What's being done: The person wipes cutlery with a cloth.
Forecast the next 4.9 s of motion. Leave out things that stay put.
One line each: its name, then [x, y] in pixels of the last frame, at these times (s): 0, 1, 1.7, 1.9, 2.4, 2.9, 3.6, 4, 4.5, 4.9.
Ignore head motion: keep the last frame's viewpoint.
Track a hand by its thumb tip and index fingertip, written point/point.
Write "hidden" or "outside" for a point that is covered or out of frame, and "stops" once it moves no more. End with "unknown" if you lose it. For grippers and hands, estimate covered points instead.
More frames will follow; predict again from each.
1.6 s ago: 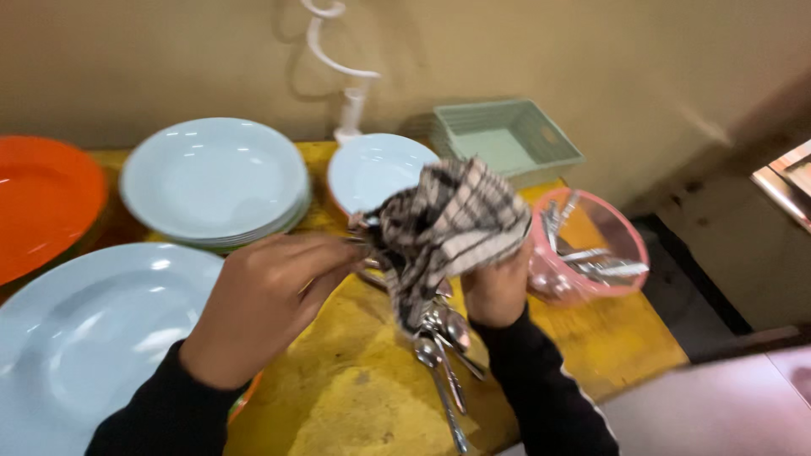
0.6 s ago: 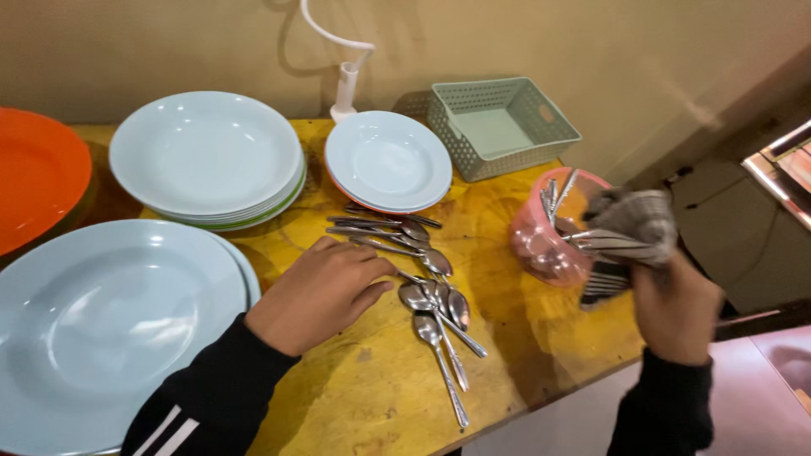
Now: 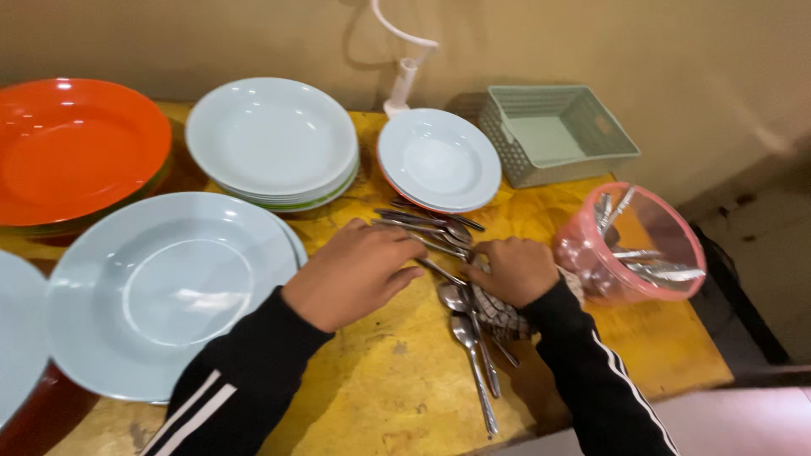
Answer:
black and white checked cloth: [509, 310] [506, 306] [504, 297] [503, 294] [454, 262] [445, 265] [437, 274] [451, 251] [455, 260] [454, 260]
metal spoon: hidden hidden [428, 252] [433, 258] hidden hidden hidden [379, 276] [376, 288] [377, 288]
left hand: [419, 277]/[415, 260] [403, 262]/[424, 254] [385, 247]/[391, 246] [389, 250]/[394, 253] [385, 250]/[389, 247] [382, 256]/[392, 252] [388, 263]/[390, 258] [369, 298]/[385, 271] [374, 298]/[382, 278] [370, 301]/[376, 278]
right hand: [458, 267]/[472, 251] [460, 262]/[458, 249] [469, 263]/[475, 261] [468, 255]/[471, 251] [484, 233]/[452, 217] [429, 276]/[434, 249] [422, 285]/[423, 251] [443, 281]/[427, 268] stops

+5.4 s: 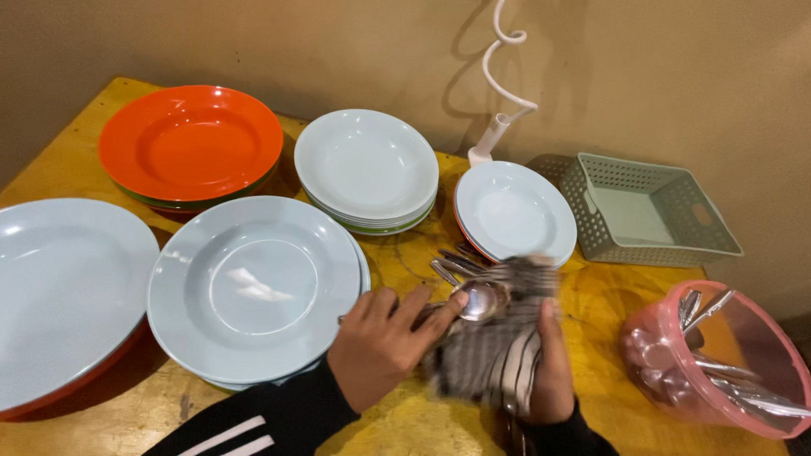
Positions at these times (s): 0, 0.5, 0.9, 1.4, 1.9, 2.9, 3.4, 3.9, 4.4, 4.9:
black and white checked cloth: [494, 336] [490, 330] [487, 321] [469, 331] [483, 308] [496, 293] [463, 313] [473, 323] [490, 348] [492, 355]
metal spoon: [437, 308] [446, 316] [452, 329] [452, 326] [453, 327] [445, 320] [442, 288] [428, 324] [442, 320] [458, 323]
left hand: [416, 327]/[457, 293] [433, 382]/[468, 304] [434, 369]/[476, 319] [425, 366]/[476, 314] [429, 362]/[472, 319] [420, 354]/[451, 314] [422, 348]/[435, 288] [435, 335]/[432, 308] [402, 297]/[405, 302] [427, 344]/[444, 323]
right hand: [541, 306]/[525, 281] [533, 323]/[484, 308] [550, 302]/[480, 288] [557, 315]/[474, 302] [484, 328]/[478, 322] [474, 317]/[482, 295] [522, 325]/[467, 308] [484, 317]/[473, 307] [488, 352]/[485, 331] [494, 353]/[482, 340]

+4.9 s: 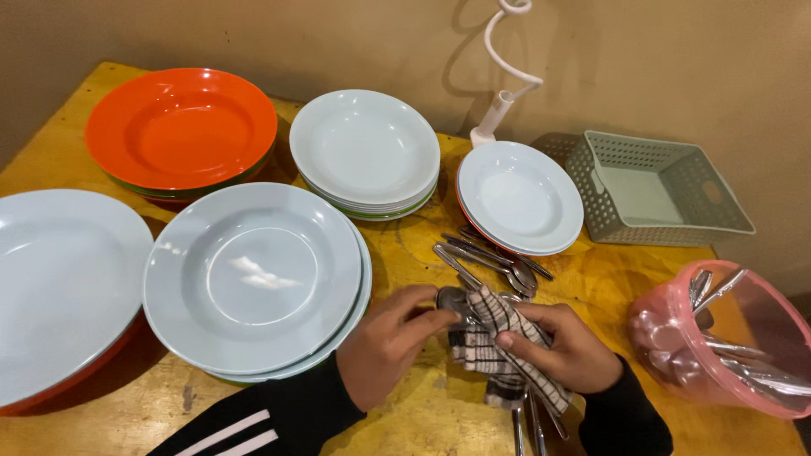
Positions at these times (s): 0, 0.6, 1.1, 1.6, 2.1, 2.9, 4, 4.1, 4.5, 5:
black and white checked cloth: [501, 342] [509, 288] [558, 281] [478, 308] [487, 308] [555, 273] [518, 285] [532, 284] [537, 266] [475, 290]
metal spoon: [466, 312] [450, 313] [470, 309] hidden hidden [470, 296] [463, 296] [468, 295] [511, 288] [491, 283]
left hand: [435, 333]/[452, 312] [428, 331]/[443, 311] [430, 330]/[442, 312] [429, 335]/[441, 313] [434, 342]/[449, 325] [434, 300]/[436, 297] [429, 295]/[435, 294] [428, 294]/[434, 293] [446, 309]/[443, 305] [438, 303]/[435, 301]
right hand: [503, 340]/[490, 327] [480, 331]/[460, 288] [570, 291]/[589, 251] [473, 331]/[470, 292] [490, 329]/[479, 299] [527, 305]/[526, 276] [527, 292]/[521, 274] [537, 282]/[541, 264] [613, 274]/[577, 241] [558, 325]/[494, 265]

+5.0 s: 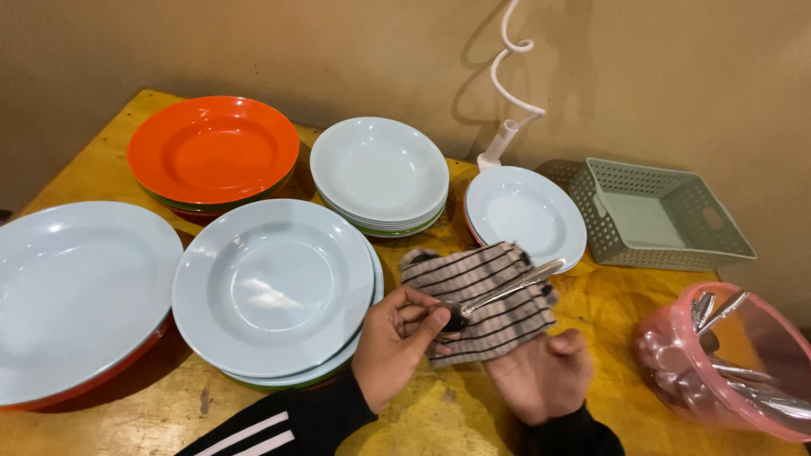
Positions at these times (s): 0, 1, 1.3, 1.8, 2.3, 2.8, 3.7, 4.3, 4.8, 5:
black and white checked cloth: [479, 301] [499, 299] [553, 302] [536, 311] [604, 277] [469, 306] [500, 308] [453, 332] [492, 332] [476, 328]
metal spoon: [494, 295] [483, 325] [480, 334] [475, 337] [506, 298] [503, 299] [423, 300] [404, 290] [415, 313] [430, 339]
left hand: [444, 313]/[441, 312] [437, 335]/[448, 310] [452, 332]/[453, 329] [453, 331]/[454, 329] [449, 327]/[447, 321] [453, 367]/[462, 343] [442, 321]/[446, 314] [426, 312]/[435, 333] [443, 325]/[448, 316] [451, 343]/[460, 331]
right hand: [557, 335]/[497, 279] [503, 341]/[498, 323] [552, 315]/[546, 301] [543, 323]/[535, 302] [601, 283]/[616, 269] [492, 338]/[466, 322] [487, 333]/[489, 321] [481, 360]/[479, 347] [495, 352]/[498, 327] [479, 356]/[490, 324]

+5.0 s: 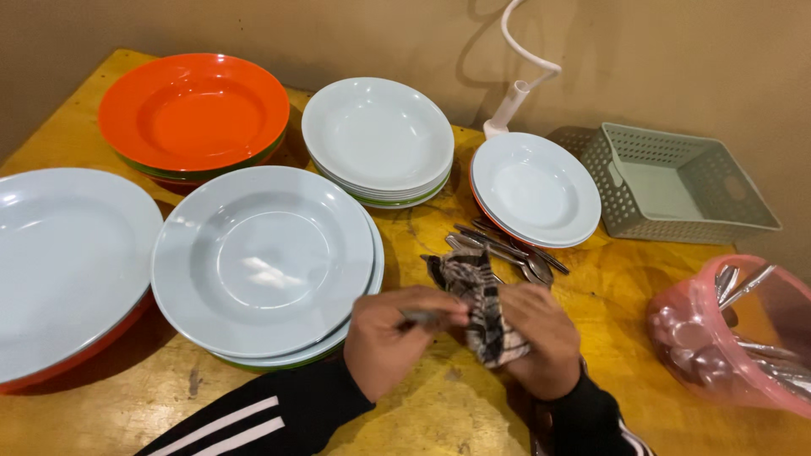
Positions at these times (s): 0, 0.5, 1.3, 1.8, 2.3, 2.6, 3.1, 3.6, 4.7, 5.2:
black and white checked cloth: [479, 304] [489, 308] [496, 286] [645, 236] [437, 281] [450, 301] [480, 292] [514, 294] [521, 289] [470, 300]
metal spoon: [431, 315] [440, 265] [457, 275] [467, 281] [407, 213] [427, 222] [408, 264] [418, 272] [444, 255] [503, 285]
left hand: [453, 320]/[463, 307] [455, 314]/[451, 302] [464, 346]/[463, 332] [458, 325]/[463, 319] [399, 285]/[432, 258] [427, 314]/[455, 315] [453, 307]/[452, 270] [437, 293]/[436, 294] [429, 286]/[448, 287] [450, 321]/[460, 307]
right hand: [482, 333]/[494, 299] [484, 310]/[487, 294] [516, 303]/[515, 299] [629, 280]/[640, 249] [455, 333]/[453, 289] [453, 343]/[469, 274] [475, 314]/[486, 280] [512, 310]/[515, 281] [549, 283]/[550, 281] [480, 322]/[479, 305]

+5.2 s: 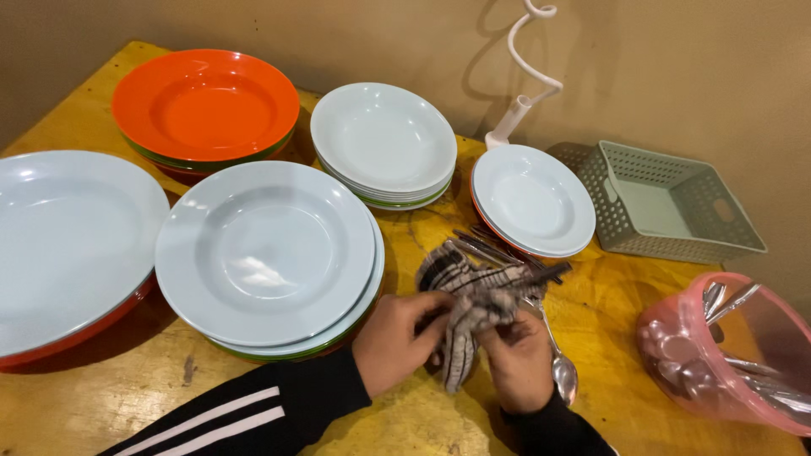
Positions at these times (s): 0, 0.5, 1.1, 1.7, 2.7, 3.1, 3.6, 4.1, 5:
black and white checked cloth: [471, 301] [533, 287] [450, 294] [482, 279] [468, 269] [463, 270] [477, 272] [477, 299] [498, 281]
metal spoon: [507, 286] [495, 303] [525, 240] hidden [531, 217] [516, 213] [535, 230] [536, 259] [540, 317]
left hand: [454, 319]/[464, 306] [466, 317]/[480, 301] [435, 314]/[446, 315] [440, 314]/[452, 312] [404, 282]/[428, 279] [403, 276]/[430, 278] [455, 295]/[455, 276] [450, 308]/[463, 277] [473, 350]/[515, 320]
right hand: [480, 324]/[481, 308] [562, 284]/[557, 273] [446, 369]/[450, 297] [472, 366]/[484, 266] [422, 406]/[445, 296] [425, 382]/[447, 287] [477, 319]/[466, 289] [531, 309]/[539, 291] [602, 333]/[589, 308]

